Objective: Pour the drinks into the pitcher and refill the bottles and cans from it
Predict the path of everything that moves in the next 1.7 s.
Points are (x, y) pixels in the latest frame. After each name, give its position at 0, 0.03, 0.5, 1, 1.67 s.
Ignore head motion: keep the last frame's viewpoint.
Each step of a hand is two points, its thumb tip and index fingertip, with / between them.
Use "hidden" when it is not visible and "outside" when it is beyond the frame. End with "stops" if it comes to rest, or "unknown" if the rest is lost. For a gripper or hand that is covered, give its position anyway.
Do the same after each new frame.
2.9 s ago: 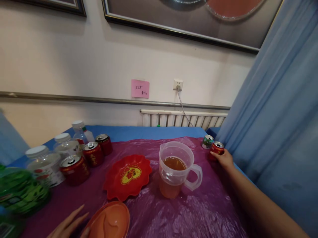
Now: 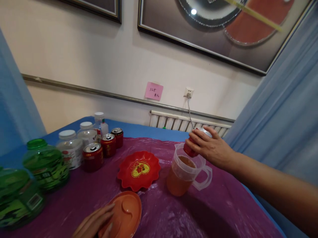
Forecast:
red drink can: (196, 143) (196, 143) (198, 144) (203, 132) (114, 201)
right hand: (196, 146)/(187, 142) (197, 146)/(187, 142) (203, 146)/(191, 142) (201, 140)/(205, 125) outside/(133, 190)

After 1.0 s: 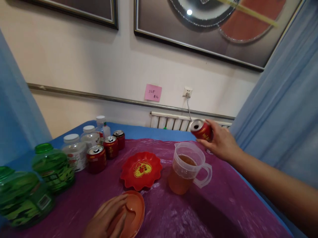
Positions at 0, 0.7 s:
red drink can: (202, 130) (118, 199)
left hand: (124, 215)/(128, 198) (120, 199)/(111, 179)
right hand: (200, 138)/(203, 123) (127, 234)/(136, 188)

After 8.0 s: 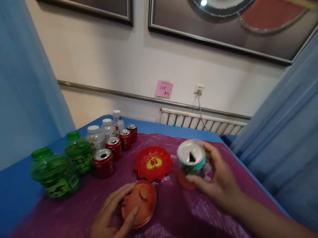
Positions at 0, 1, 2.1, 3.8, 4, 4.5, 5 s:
teal and white can: (193, 161) (94, 185) (94, 181) stops
orange pitcher lid: (140, 203) (140, 206) (230, 165) (198, 148) stops
left hand: (135, 209)/(132, 189) (104, 181)/(87, 171) (212, 169)/(215, 164) unknown
right hand: (190, 172)/(197, 144) (148, 230)/(145, 228) (220, 187)/(268, 166) (195, 158)/(194, 140) (195, 157)/(194, 141) (196, 157)/(195, 143) (200, 149)/(206, 153)

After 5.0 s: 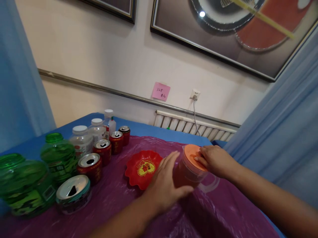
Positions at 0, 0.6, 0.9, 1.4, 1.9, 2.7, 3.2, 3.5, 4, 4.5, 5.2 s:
orange pitcher lid: (195, 157) (205, 148) (203, 151) (201, 152) (196, 158) (199, 155) (198, 152) (197, 151) (195, 153) (196, 146) (199, 146)
clear plastic pitcher: (190, 174) (192, 172) (192, 173) (192, 173) (191, 176) (193, 172) (196, 170) (196, 167) (195, 168) (198, 161) (198, 161)
left hand: (188, 189)/(179, 154) (201, 175)/(186, 138) unknown
right hand: (197, 156)/(202, 160) (204, 143)/(211, 151) (205, 149)/(207, 155) (202, 152)/(211, 158) (196, 155)/(205, 162) (220, 161)/(217, 168) (217, 158)/(217, 171) (216, 157)/(217, 170) (217, 159)/(216, 172) (219, 150)/(222, 162) (218, 150)/(218, 161)

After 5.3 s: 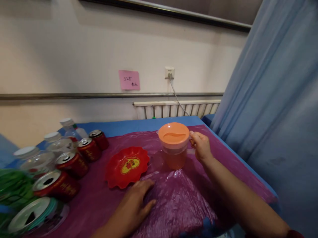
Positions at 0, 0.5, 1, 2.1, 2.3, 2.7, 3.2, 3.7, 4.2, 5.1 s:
orange pitcher lid: (174, 134) (171, 125) (176, 130) stops
clear plastic pitcher: (174, 150) (170, 142) (173, 146) stops
left hand: (153, 200)/(156, 184) (150, 232)/(161, 212) outside/(160, 214) (8, 161)/(70, 170) (62, 132)/(89, 152) (72, 129)/(95, 149) (80, 129)/(98, 149) (87, 128)/(99, 149) (118, 135)/(118, 148) (61, 212)/(56, 195)
right hand: (191, 132)/(196, 142) (184, 126)/(189, 134) (188, 130)/(190, 140) (156, 149)/(140, 160) (151, 129)/(142, 147) (152, 125)/(145, 143) (151, 126)/(144, 143) (146, 127)/(141, 145) (114, 202)/(118, 208) outside

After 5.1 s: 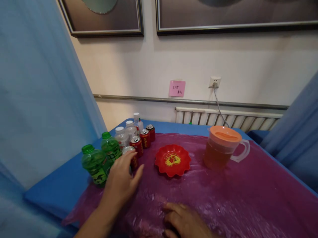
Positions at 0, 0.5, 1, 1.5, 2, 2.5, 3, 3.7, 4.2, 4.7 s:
teal and white can: (123, 170) (126, 172) (147, 170) (197, 160) (186, 157) (173, 150) (174, 152) (171, 154) stops
orange pitcher lid: (226, 134) (226, 134) (226, 134) (226, 134) (226, 134) (226, 134) (225, 134) (212, 130) (201, 136) (195, 138)
clear plastic pitcher: (220, 150) (220, 150) (220, 150) (220, 150) (220, 150) (220, 150) (219, 149) (215, 150) (208, 154) (203, 155)
left hand: (142, 166)/(139, 155) (132, 172)/(127, 162) (150, 171)/(141, 154) (195, 171)/(187, 143) (186, 164)/(182, 147) (176, 155)/(171, 143) (176, 159)/(173, 146) (175, 161)/(173, 148) (175, 159)/(172, 145) (176, 162)/(174, 148)
right hand: (168, 237)/(162, 224) (173, 199)/(171, 203) (181, 191)/(178, 179) (190, 172)/(194, 153) (188, 174)/(193, 153) (217, 162)/(216, 151) (244, 138)/(241, 148) (229, 127)/(238, 138) (216, 129)/(228, 139) (206, 129)/(220, 140)

